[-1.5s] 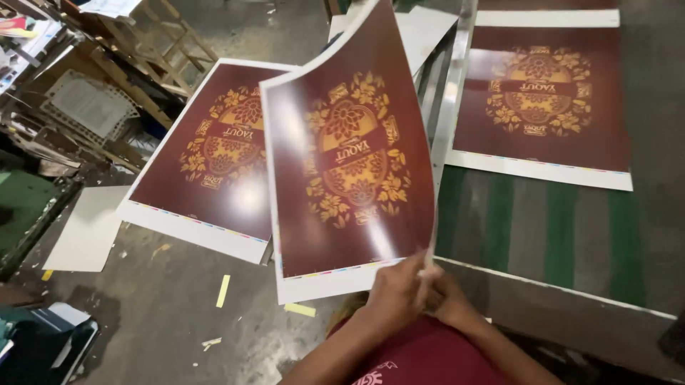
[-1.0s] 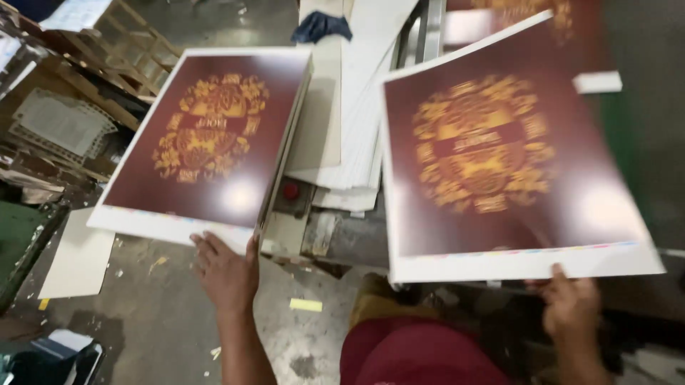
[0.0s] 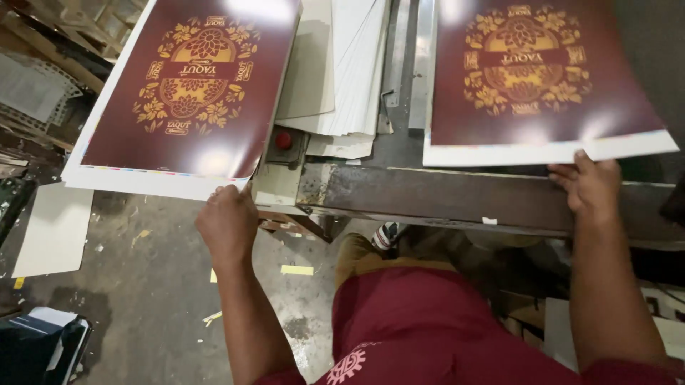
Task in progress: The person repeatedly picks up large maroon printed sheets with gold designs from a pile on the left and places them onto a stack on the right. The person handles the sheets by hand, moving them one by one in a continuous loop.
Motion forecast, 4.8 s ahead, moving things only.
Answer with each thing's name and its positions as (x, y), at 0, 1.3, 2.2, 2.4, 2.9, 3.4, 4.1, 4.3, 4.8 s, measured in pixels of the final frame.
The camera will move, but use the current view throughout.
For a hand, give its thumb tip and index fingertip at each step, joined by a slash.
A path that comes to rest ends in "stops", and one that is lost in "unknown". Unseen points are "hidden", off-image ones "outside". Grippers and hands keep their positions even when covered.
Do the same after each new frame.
maroon sheet with gold design: (524, 61) outside hidden hidden hidden hidden hidden hidden hidden
maroon sheet with gold design: (196, 75) (490, 105) (548, 56) (541, 40) hidden hidden hidden hidden hidden
maroon sheet with gold design: hidden (217, 70) (217, 70) (220, 75) (257, 163) (387, 165) (532, 94) (555, 79) (523, 18)
left hand: (245, 185)/(236, 202) (341, 179)/(341, 176) (265, 194)/(240, 188) (244, 195)/(242, 204) (238, 152)/(233, 168) (485, 207)/(472, 198) (295, 158)/(238, 130) (281, 174)/(255, 159) (255, 171)/(253, 183)
right hand: (579, 151)/(578, 145) (562, 218)/(569, 209) (602, 142)/(600, 135) (602, 126)/(592, 123) (542, 204)/(541, 188) (440, 215)/(446, 195) (630, 213)/(646, 189) (638, 206)/(652, 187) (590, 97)/(592, 92)

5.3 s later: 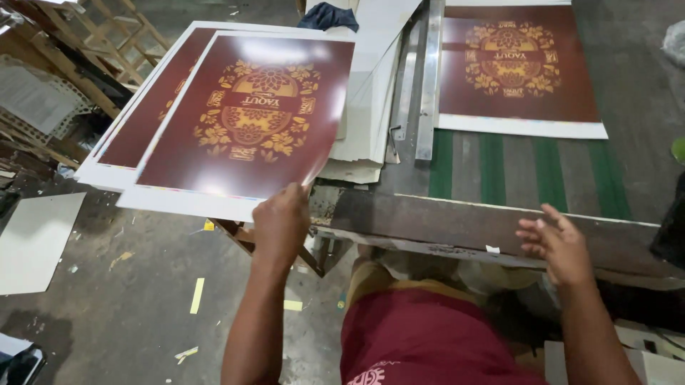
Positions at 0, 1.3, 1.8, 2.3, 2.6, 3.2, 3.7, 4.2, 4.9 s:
maroon sheet with gold design: (257, 107) (555, 124) (527, 96) (563, 45) (563, 45) (563, 45) hidden hidden hidden
maroon sheet with gold design: hidden (221, 79) (237, 102) (228, 100) (343, 106) (505, 123) (534, 141) (523, 89) (550, 21)
maroon sheet with gold design: hidden hidden hidden (255, 112) (255, 112) (255, 112) (271, 101) (275, 105) (536, 101)
left hand: (305, 188)/(298, 200) (286, 192)/(240, 177) (263, 206)/(255, 218) (235, 157)/(229, 174) (430, 194)/(414, 209) (340, 202)/(319, 172) (280, 198)/(277, 204) (283, 201)/(279, 209) (487, 248)/(482, 226)
right hand: (540, 222)/(545, 204) (617, 227)/(624, 217) (566, 172)/(561, 168) (517, 215)/(511, 203) (423, 258)/(419, 226) (545, 238)/(553, 225) (587, 247)/(590, 236) (548, 169)/(542, 169) (475, 240)/(472, 230)

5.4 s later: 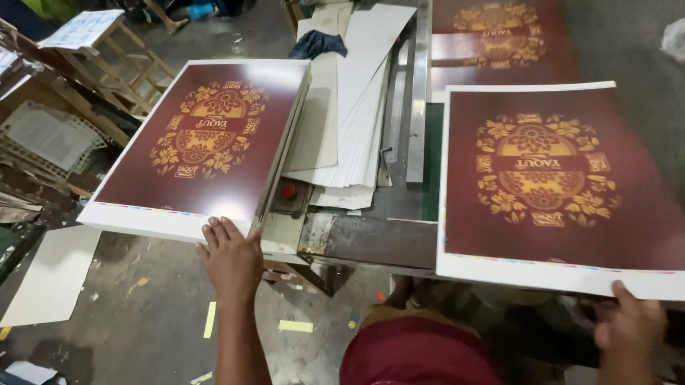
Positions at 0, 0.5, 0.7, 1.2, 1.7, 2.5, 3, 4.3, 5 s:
maroon sheet with gold design: (541, 171) (512, 163) (510, 137) (508, 83) (508, 83) (508, 83) hidden hidden hidden
maroon sheet with gold design: (209, 128) (216, 129) (213, 127) (230, 135) (391, 149) (532, 177) (516, 138) (456, 35) (456, 35)
maroon sheet with gold design: hidden hidden hidden hidden (216, 128) (216, 128) (227, 130) (302, 102) (479, 141)
left hand: (257, 230)/(218, 219) (226, 224)/(220, 235) (241, 231)/(231, 240) (249, 223)/(248, 230) (464, 281)/(453, 262) (251, 235)/(220, 231) (243, 222)/(235, 238) (359, 229)/(359, 227) (293, 224)/(281, 210)
right hand: (615, 284)/(626, 273) (597, 289)/(604, 278) (578, 245)/(581, 236) (544, 248)/(542, 235) (439, 276)/(437, 265) (619, 302)/(627, 286) (580, 230)/(582, 225) (429, 222)/(427, 209) (566, 252)/(571, 240)

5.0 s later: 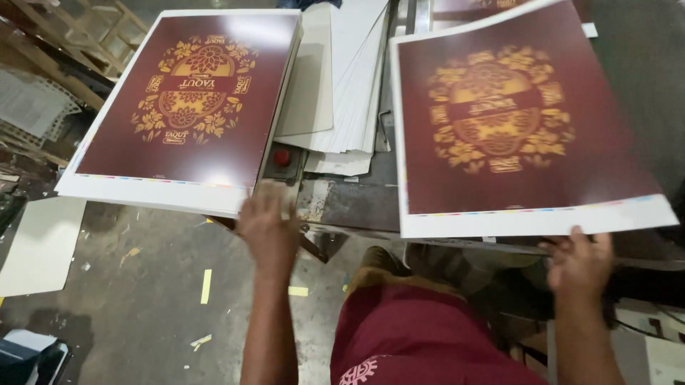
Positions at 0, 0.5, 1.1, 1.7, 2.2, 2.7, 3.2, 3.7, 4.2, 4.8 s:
maroon sheet with gold design: (495, 109) (516, 119) (497, 76) (490, 20) (490, 20) hidden hidden hidden hidden hidden
maroon sheet with gold design: (195, 89) (195, 89) (208, 110) (262, 56) (337, 114) (490, 112) (486, 94) (474, 19) stops
maroon sheet with gold design: hidden hidden hidden (201, 104) (201, 104) (201, 104) (227, 95) (216, 79) (319, 112) (483, 119)
left hand: (293, 201)/(279, 187) (257, 213)/(212, 211) (233, 217)/(230, 227) (349, 204)/(351, 198) (400, 216)/(389, 197) (301, 233)/(259, 198) (273, 199)/(261, 213) (213, 188)/(220, 193) (444, 194)/(437, 180) (348, 241)/(334, 191)
right hand: (574, 225)/(579, 213) (587, 228)/(594, 214) (544, 160)/(543, 159) (434, 226)/(427, 210) (455, 205)/(455, 198) (586, 227)/(599, 215) (559, 204)/(566, 196) (518, 190)/(523, 181) (429, 220)/(425, 209) (571, 210)/(577, 202)

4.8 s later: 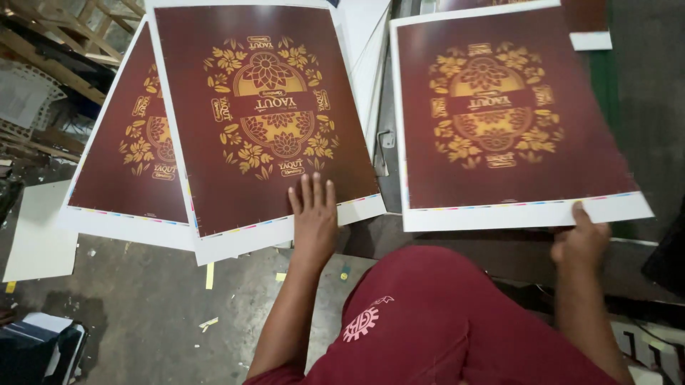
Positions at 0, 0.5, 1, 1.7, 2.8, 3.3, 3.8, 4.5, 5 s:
maroon sheet with gold design: (492, 105) (532, 112) (512, 62) (518, 15) (518, 15) hidden hidden hidden hidden
maroon sheet with gold design: (270, 107) (279, 77) (278, 88) (346, 114) (503, 110) (491, 94) (474, 53) outside outside
maroon sheet with gold design: (141, 126) (141, 126) (141, 126) (141, 126) (141, 126) (141, 126) (193, 86) (205, 38) outside
left hand: (344, 233)/(330, 181) (295, 176)/(295, 169) (312, 178)/(311, 173) (419, 227)/(416, 218) (263, 196)/(228, 184) (244, 195)/(234, 193) (236, 195)/(235, 193) (228, 191)/(228, 194) (319, 131)/(318, 121)
right hand: (575, 202)/(581, 193) (599, 221)/(613, 210) (577, 145)/(573, 142) (451, 192)/(442, 190) (587, 218)/(593, 205) (564, 199)/(568, 190) (545, 146)/(548, 138) (569, 56)/(568, 56) (378, 192)/(375, 150)

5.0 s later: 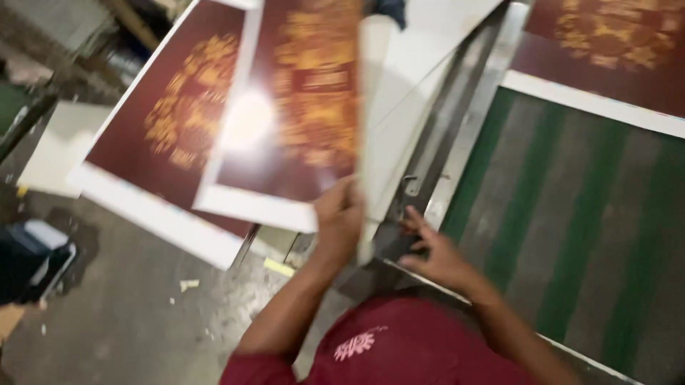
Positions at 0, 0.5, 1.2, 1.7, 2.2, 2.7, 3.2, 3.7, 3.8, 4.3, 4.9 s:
maroon sheet with gold design: (305, 91) (460, 143) (568, 153) (591, 84) (584, 93) hidden hidden hidden hidden hidden hidden
maroon sheet with gold design: (182, 107) (182, 107) (208, 141) (207, 130) (230, 126) (402, 179) (547, 196) (571, 154) (570, 137) (577, 114) hidden
maroon sheet with gold design: hidden hidden hidden hidden (129, 156) (129, 156) (129, 156) (222, 137) (220, 137) (239, 146) (441, 171)
left hand: (356, 189)/(358, 179) (398, 254)/(395, 239) (229, 279)/(224, 275) (231, 270)/(223, 270) (242, 250)/(245, 247) (492, 321)/(483, 281) (246, 263)/(213, 245) (212, 268)/(213, 270) (215, 269)/(213, 273) (257, 265)/(263, 266) (381, 298)/(382, 281)
right hand: (401, 257)/(409, 209) (509, 266)/(519, 254) (610, 269)/(600, 262) (606, 176)/(610, 170) (533, 187)/(533, 182) (444, 299)/(460, 266) (599, 330)/(614, 318) (596, 249)/(601, 242) (590, 218)/(592, 212) (508, 229)/(516, 216) (506, 285)/(509, 273)

